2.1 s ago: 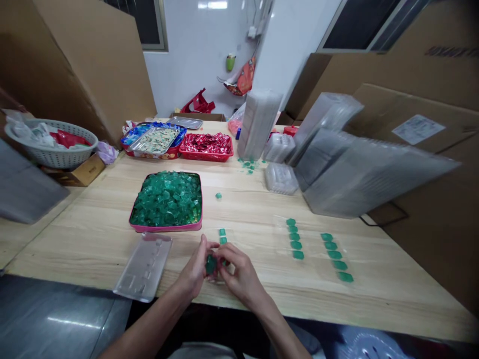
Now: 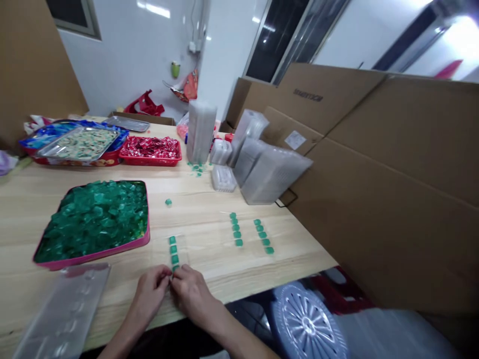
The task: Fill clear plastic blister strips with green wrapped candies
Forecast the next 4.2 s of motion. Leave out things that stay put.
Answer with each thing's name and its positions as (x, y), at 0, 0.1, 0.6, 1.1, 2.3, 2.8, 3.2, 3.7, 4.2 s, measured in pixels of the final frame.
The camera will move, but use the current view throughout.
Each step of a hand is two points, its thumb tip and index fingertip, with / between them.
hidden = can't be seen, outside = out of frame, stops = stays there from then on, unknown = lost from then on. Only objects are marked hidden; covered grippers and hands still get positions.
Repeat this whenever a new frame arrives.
clear plastic blister tray: (174, 261) (176, 260) (222, 232) (224, 227) stops
clear plastic blister tray: hidden hidden hidden hidden hidden hidden hidden (41, 348) (163, 279)
stack of clear blister trays: (64, 314) (64, 314) (64, 314) (64, 314) (72, 308) (75, 308) (73, 309) (63, 321) (69, 313)
left hand: (170, 276)/(174, 277) (171, 275)/(174, 277) (167, 275)/(168, 280) (104, 287)/(109, 290) outside outside outside outside (121, 307)/(123, 314)
right hand: (175, 286)/(170, 291) (178, 285)/(174, 292) (221, 243)/(218, 245) (168, 221)/(164, 219) (41, 358)/outside outside outside outside (161, 309)/(161, 324)

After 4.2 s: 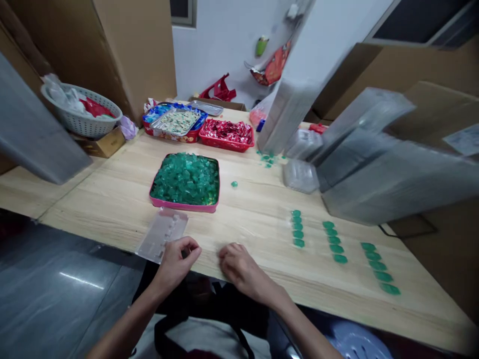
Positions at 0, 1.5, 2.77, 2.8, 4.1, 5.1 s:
green wrapped candy: hidden (249, 232) (235, 231) (234, 231) (232, 233) (229, 227)
left hand: (200, 248)/(200, 254) (234, 221)/(240, 230) (222, 229)/(227, 235) (222, 229)/(227, 235) (218, 227)/(224, 235) (210, 212)/(214, 220)
right hand: (226, 267)/(225, 277) (255, 231)/(247, 232) (239, 232)/(234, 234) (239, 233)/(234, 235) (234, 237)/(229, 243) (212, 191)/(205, 194)

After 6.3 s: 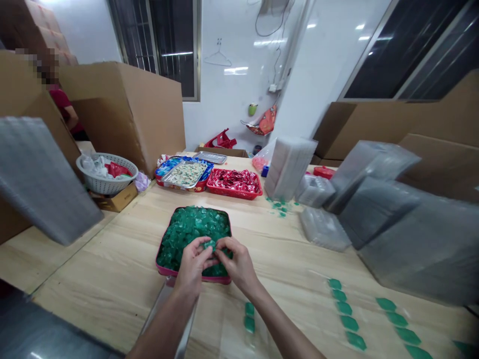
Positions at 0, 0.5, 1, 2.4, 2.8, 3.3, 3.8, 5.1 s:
handful of green wrapped candies: (210, 246) (183, 230) hidden (199, 264) (196, 273) (197, 275) (196, 275) (202, 287)
left hand: (215, 245)/(211, 238) (191, 225)/(188, 220) (189, 216)/(194, 209) (201, 250)/(203, 249) (200, 259)/(202, 258) (201, 261)/(204, 259) (198, 260)/(204, 259) (215, 271)/(211, 267)
right hand: (219, 251)/(218, 256) (218, 239)/(216, 238) (215, 234)/(206, 223) (211, 210)/(208, 216) (209, 208)/(209, 210) (217, 218)/(212, 216) (223, 224)/(215, 219) (214, 276)/(207, 265)

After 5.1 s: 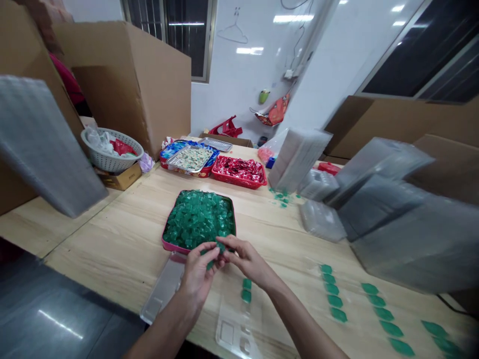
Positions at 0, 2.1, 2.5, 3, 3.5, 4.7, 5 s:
green wrapped candy: (221, 246) (247, 277) (261, 311) (245, 313) hidden hidden hidden
handful of green wrapped candies: (210, 261) (237, 293) (221, 310) (221, 311) (237, 330) (235, 323) (238, 327)
left hand: (223, 248)/(217, 244) (253, 276)/(246, 277) (228, 289)/(232, 292) (210, 280)/(229, 294) (234, 291)/(248, 298) (229, 285)/(241, 298) (245, 307)/(248, 305)
right hand: (221, 252)/(214, 242) (252, 281)/(246, 269) (262, 312)/(260, 306) (248, 314)/(241, 315) (249, 329)/(239, 325) (244, 321)/(234, 310) (247, 313)/(239, 308)

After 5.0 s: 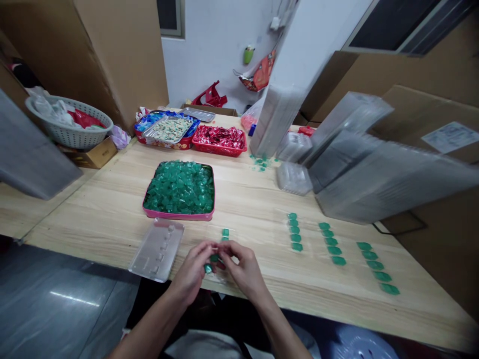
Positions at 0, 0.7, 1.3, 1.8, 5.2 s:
clear plastic blister tray: (222, 256) (222, 256) (222, 256) (222, 256) (295, 247)
green wrapped candy: (225, 232) (225, 232) (225, 232) (225, 232) (292, 224)
green wrapped candy: (224, 242) (224, 242) (224, 242) (224, 242) (295, 233)
green wrapped candy: hidden hidden (225, 251) (225, 251) (301, 244)
handful of green wrapped candies: (212, 261) (222, 257) (227, 268) hidden hidden
left hand: (217, 246)/(220, 246) (223, 256)/(223, 253) (226, 271)/(226, 269) (222, 269)/(223, 278) unknown
right hand: (220, 251)/(214, 249) (222, 260)/(222, 250) (229, 272)/(229, 277) (232, 276)/(223, 268) (330, 253)/(320, 244)

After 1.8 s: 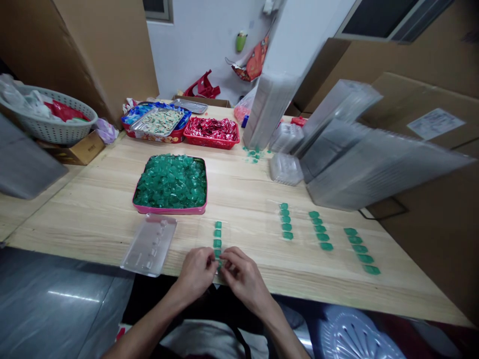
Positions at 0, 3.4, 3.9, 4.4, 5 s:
clear plastic blister tray: (217, 248) (285, 236) (378, 244) (369, 243) (369, 243)
stack of clear blister trays: (150, 244) hidden hidden (199, 246) (211, 242)
green wrapped candy: (218, 224) (282, 214) hidden hidden hidden
green wrapped candy: (218, 233) (280, 222) hidden hidden hidden
green wrapped candy: (217, 243) (291, 233) hidden hidden hidden
right hand: (224, 267)/(215, 260) (318, 239)/(308, 231) (399, 234)/(400, 234) (347, 231)/(341, 229) (212, 265)/(211, 267)

